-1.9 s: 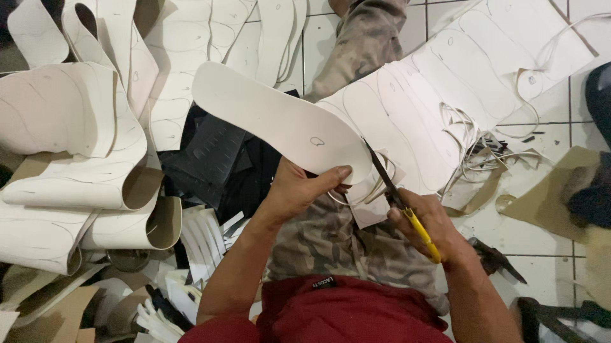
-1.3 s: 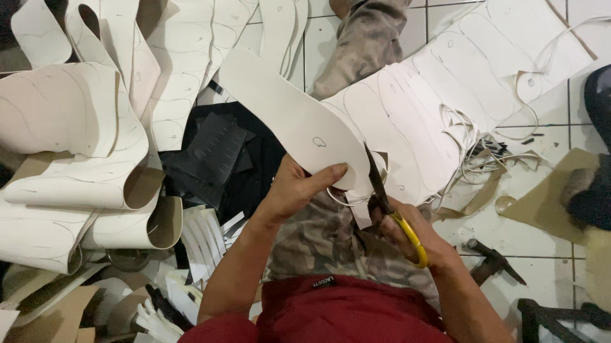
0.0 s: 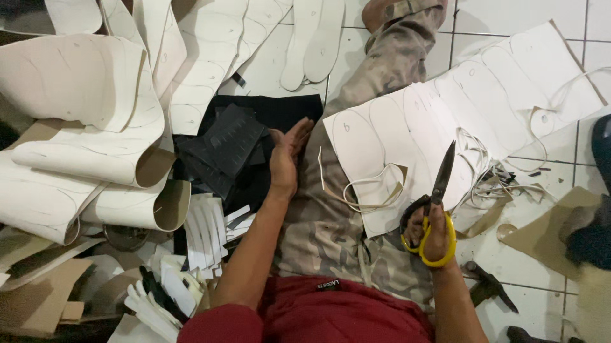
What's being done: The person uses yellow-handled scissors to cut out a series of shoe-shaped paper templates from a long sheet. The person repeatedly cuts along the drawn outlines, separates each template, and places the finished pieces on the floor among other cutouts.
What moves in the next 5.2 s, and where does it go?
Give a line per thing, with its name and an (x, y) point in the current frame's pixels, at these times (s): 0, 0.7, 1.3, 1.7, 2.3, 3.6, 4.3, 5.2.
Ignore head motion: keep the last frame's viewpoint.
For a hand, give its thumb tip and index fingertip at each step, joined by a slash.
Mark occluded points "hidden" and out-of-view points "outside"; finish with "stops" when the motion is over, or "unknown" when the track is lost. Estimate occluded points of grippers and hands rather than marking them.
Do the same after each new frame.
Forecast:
yellow-handled scissors: (435, 202) (440, 199) (406, 212) (484, 207) (489, 211) (401, 252) (393, 242) (385, 238)
white shoe-shaped paper template: hidden hidden hidden hidden hidden (354, 117) (351, 137) (341, 155)
long white sheet with drawn shoe outlines: (456, 119) (456, 119) (456, 119) (456, 119) (456, 119) (461, 114) (458, 120) (446, 129)
thin curled white paper offcut: (374, 190) (374, 190) (376, 188) (394, 189) (369, 238) (369, 238) (369, 238) hidden
left hand: (273, 130)/(307, 118) (362, 242)/(376, 154) (372, 234)/(390, 200) (382, 235)/(388, 185) (384, 238)/(373, 210) (363, 165)/(364, 131) (360, 187)/(358, 155) (356, 189)/(352, 152)
right hand: (433, 207)/(412, 223) (390, 217)/(402, 206) (383, 229)/(393, 219) (451, 205)/(464, 208) (466, 211)/(469, 217) (407, 263)/(385, 268) (390, 250)/(397, 269) (380, 247)/(382, 266)

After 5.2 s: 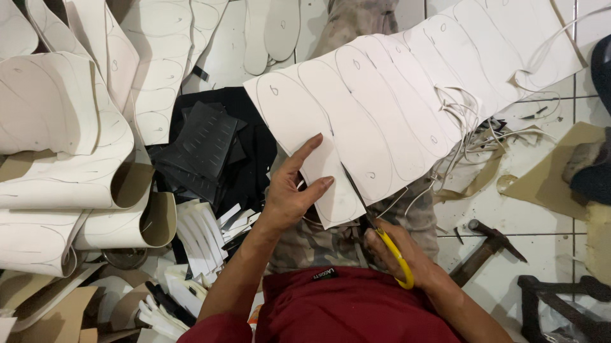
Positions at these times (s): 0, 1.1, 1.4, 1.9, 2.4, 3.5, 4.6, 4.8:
yellow-handled scissors: (372, 221) (363, 227) (365, 219) (353, 198) (358, 201) (353, 170) (359, 195) (359, 194)
white shoe-shaped paper template: (307, 145) (304, 160) (305, 161) (310, 163) (308, 167) (316, 180) (317, 186) (317, 186)
long white sheet with drawn shoe outlines: (415, 95) (413, 97) (411, 95) (418, 93) (424, 93) (428, 84) (433, 91) (433, 91)
left hand: (330, 179)/(319, 138) (312, 167)/(307, 138) (315, 169)/(303, 131) (322, 170)/(304, 131) (304, 146)/(279, 108) (318, 169)/(295, 123) (322, 179)/(304, 142) (322, 181)/(305, 142)
right hand: (368, 232)/(374, 250) (358, 237)/(360, 269) (365, 226)/(361, 261) (357, 204)/(347, 227) (361, 200)/(364, 227) (351, 177)/(363, 200) (358, 209)/(341, 194) (360, 209)/(347, 207)

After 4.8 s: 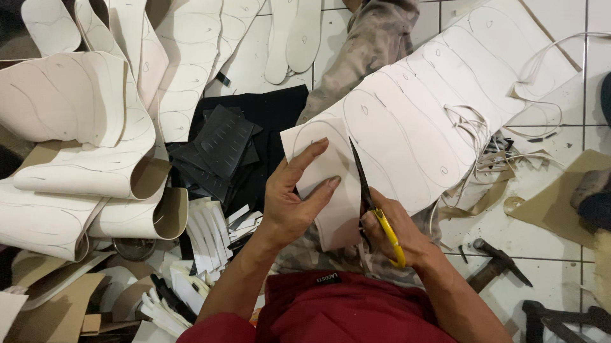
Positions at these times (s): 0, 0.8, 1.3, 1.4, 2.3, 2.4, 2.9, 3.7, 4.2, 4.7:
yellow-handled scissors: (368, 201) (381, 200) (385, 195) (386, 196) (414, 193) (426, 183) (385, 204) (393, 195) (403, 200) (434, 186)
white shoe-shaped paper template: (331, 186) (336, 196) (335, 197) (333, 197) (338, 196) (336, 187) (304, 170) (296, 175) (294, 160) (394, 96)
left hand: (336, 182)/(323, 145) (344, 198)/(343, 161) (343, 199)/(349, 165) (340, 199)/(349, 164) (305, 169)/(325, 126) (308, 170)/(336, 128) (344, 170)/(352, 159) (355, 173)/(368, 182) (361, 175)/(365, 173) (389, 198)/(395, 183)
right hand: (369, 214)/(356, 212) (373, 209)/(375, 206) (378, 205)/(380, 212) (380, 207)/(381, 214) (411, 210)/(416, 224) (425, 195)/(411, 214) (382, 213)/(371, 224) (389, 202)/(377, 216) (401, 209)/(392, 220) (433, 193)/(406, 213)

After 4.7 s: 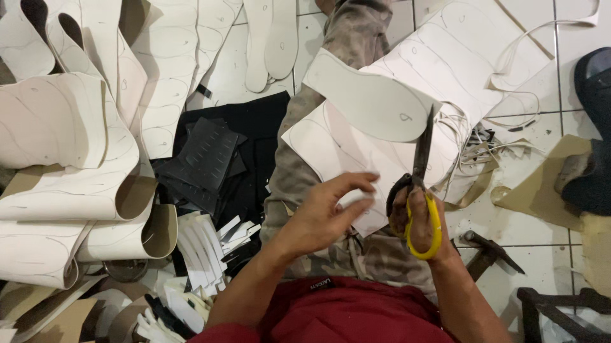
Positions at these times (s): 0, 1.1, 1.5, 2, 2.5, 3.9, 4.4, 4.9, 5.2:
yellow-handled scissors: (417, 185) (384, 196) (384, 200) (382, 202) (383, 197) (373, 200) stops
white shoe-shaped paper template: (370, 98) (299, 119) (294, 112) (300, 114) (303, 116) (302, 114) (302, 125) (322, 137) (321, 140)
left hand: (371, 202)/(375, 187) (353, 164)/(332, 133) (344, 167)/(326, 129) (342, 177)/(335, 137) (339, 185)/(337, 146) (331, 169)/(313, 126) (311, 154)/(303, 122) (332, 170)/(318, 128) (323, 160)/(322, 132)
right hand: (416, 191)/(392, 213) (379, 207)/(365, 217) (382, 210)/(374, 220) (377, 217)/(370, 218) (381, 209)/(381, 221) (371, 211)/(366, 221) (370, 220)/(375, 224) (364, 208)/(360, 210) (367, 210)/(366, 220)

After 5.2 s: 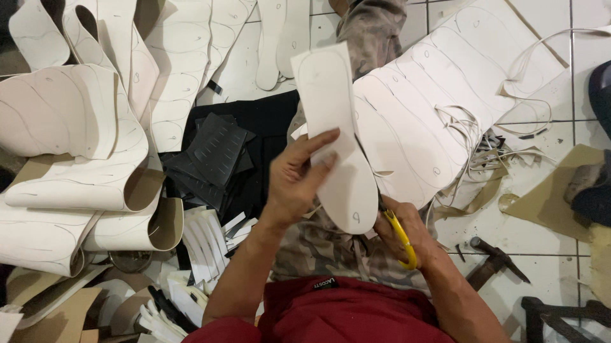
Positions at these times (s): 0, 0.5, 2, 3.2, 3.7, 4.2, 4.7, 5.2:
yellow-handled scissors: (382, 205) (382, 203) (377, 181) (387, 190) (392, 186) (397, 194) (409, 188) (387, 193)
white shoe-shaped paper template: (334, 139) (338, 164) (364, 198) (358, 206) (353, 216) (337, 218) (336, 191) (309, 191)
left hand: (335, 159)/(335, 131) (336, 165)/(324, 117) (358, 172)/(344, 131) (362, 186)/(360, 148) (362, 194)/(364, 155) (349, 198)/(361, 161) (316, 146)/(332, 115) (360, 157)/(370, 171)
right hand: (375, 211)/(374, 222) (374, 222)/(363, 207) (367, 220)/(368, 216) (377, 195)/(377, 200) (381, 200)/(387, 202) (389, 210)/(395, 212) (397, 202)/(400, 217) (380, 203)/(369, 213)

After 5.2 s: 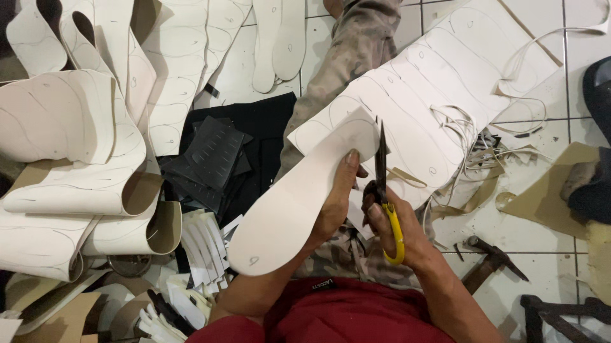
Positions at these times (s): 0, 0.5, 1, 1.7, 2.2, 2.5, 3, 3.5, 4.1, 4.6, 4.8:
white shoe-shaped paper template: (304, 192) (304, 189) (289, 179) (323, 121) (312, 129) (313, 126) (309, 114) (317, 115) (312, 100) (316, 106) (323, 103)
left hand: (354, 158)/(364, 171) (361, 154)/(367, 185) (352, 157)/(357, 183) (358, 156)/(344, 142) (372, 162)/(355, 142) (370, 161)/(354, 136) (362, 160)/(348, 129) (364, 155)/(337, 128) (355, 157)/(333, 119) (354, 159)/(336, 116) (363, 165)/(349, 122)
right hand: (375, 203)/(365, 213) (384, 198)/(372, 206) (389, 201)/(383, 210) (375, 196)/(365, 219) (381, 192)/(366, 192) (379, 197)/(371, 201) (385, 200)/(382, 206) (381, 202)/(374, 211) (384, 210)/(388, 218) (379, 213)/(379, 217) (377, 208)/(371, 205)

